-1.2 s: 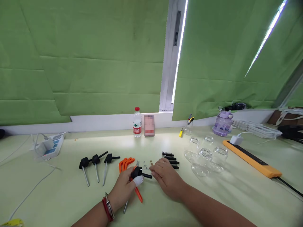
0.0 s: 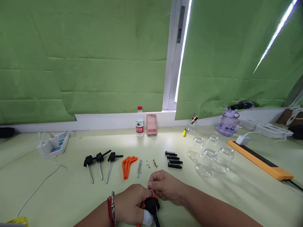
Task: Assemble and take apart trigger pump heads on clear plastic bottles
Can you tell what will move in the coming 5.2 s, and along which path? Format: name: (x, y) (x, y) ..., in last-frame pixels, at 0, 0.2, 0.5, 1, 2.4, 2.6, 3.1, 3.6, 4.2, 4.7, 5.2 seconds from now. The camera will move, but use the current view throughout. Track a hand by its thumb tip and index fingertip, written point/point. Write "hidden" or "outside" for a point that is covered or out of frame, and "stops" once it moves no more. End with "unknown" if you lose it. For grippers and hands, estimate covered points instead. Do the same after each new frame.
black pump head with metal tube: (151, 206) (151, 213) (150, 201) (147, 173) (152, 170) (152, 170) (151, 170) (148, 171) (80, 152) (79, 162) (82, 162)
orange trigger lever: (143, 208) (142, 210) (139, 207) (140, 194) (130, 165) stops
thin metal pin: (153, 192) (150, 176) (142, 165) stops
left hand: (150, 223)/(143, 211) outside/(142, 217) (148, 221)/(144, 210) (147, 183)/(146, 183) (109, 154)/(99, 147) (111, 159)/(106, 150) (112, 164)/(111, 153) (147, 186)/(147, 162) (86, 151)/(77, 153) (83, 161)/(78, 167) (89, 156)/(76, 161)
right hand: (147, 186)/(152, 189) (148, 168)/(149, 173) (142, 174)/(143, 177) (144, 171)/(146, 169) (150, 167)/(151, 166) (149, 168)/(150, 166) (148, 169)/(150, 168) (148, 166)/(147, 166) (149, 168)/(146, 158) (162, 151)/(161, 147) (178, 169)/(180, 154)

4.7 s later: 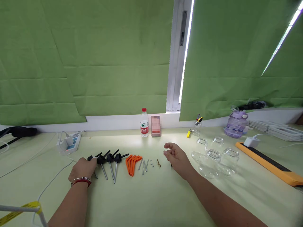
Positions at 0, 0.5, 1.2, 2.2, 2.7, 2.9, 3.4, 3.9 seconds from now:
orange trigger lever: (134, 163) (134, 163) (134, 163) (134, 163) (134, 163) (138, 161) (142, 163) (146, 163)
bunch of orange trigger levers: (130, 163) (130, 163) (130, 163) (130, 163) (135, 159) (136, 158) (141, 156) (144, 155)
left hand: (94, 158)/(90, 163) (99, 154)/(88, 157) (127, 166)/(121, 153) (129, 164)/(125, 152) (136, 171)/(135, 156) (137, 173)/(137, 157) (144, 174)/(141, 159) (149, 172)/(144, 158)
right hand: (165, 151)/(165, 147) (181, 169)/(183, 155) (172, 164)/(174, 151) (170, 164)/(169, 152) stops

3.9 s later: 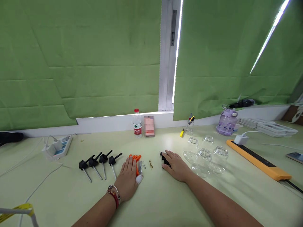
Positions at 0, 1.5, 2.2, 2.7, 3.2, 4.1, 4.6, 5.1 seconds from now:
orange trigger lever: (137, 166) (132, 163) (134, 162) (134, 164) (134, 165) (129, 165) (125, 167) (125, 167)
bunch of orange trigger levers: (134, 158) (128, 159) (131, 160) (130, 160) (129, 161) (127, 161) (122, 164) (122, 164)
left hand: (141, 174)/(137, 160) (136, 173)/(134, 164) (131, 170)/(133, 166) (128, 171)/(129, 171) (127, 170)/(128, 168) (131, 167)/(131, 170) (84, 156)/(81, 160) unknown

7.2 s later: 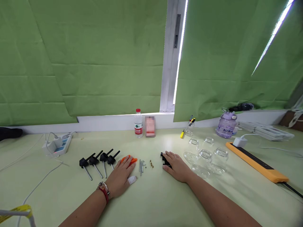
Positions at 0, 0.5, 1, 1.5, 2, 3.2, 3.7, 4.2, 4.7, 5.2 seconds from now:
orange trigger lever: (134, 161) (134, 161) (134, 161) (133, 166) (134, 165) (131, 168) (131, 169) (132, 170) (131, 169) (131, 168)
left hand: (135, 176)/(137, 163) (135, 176)/(138, 163) (134, 176)/(137, 161) (128, 166)/(127, 152) (132, 175)/(136, 160) (132, 173)/(132, 161) (133, 173)/(133, 163) (131, 172)/(132, 165) unknown

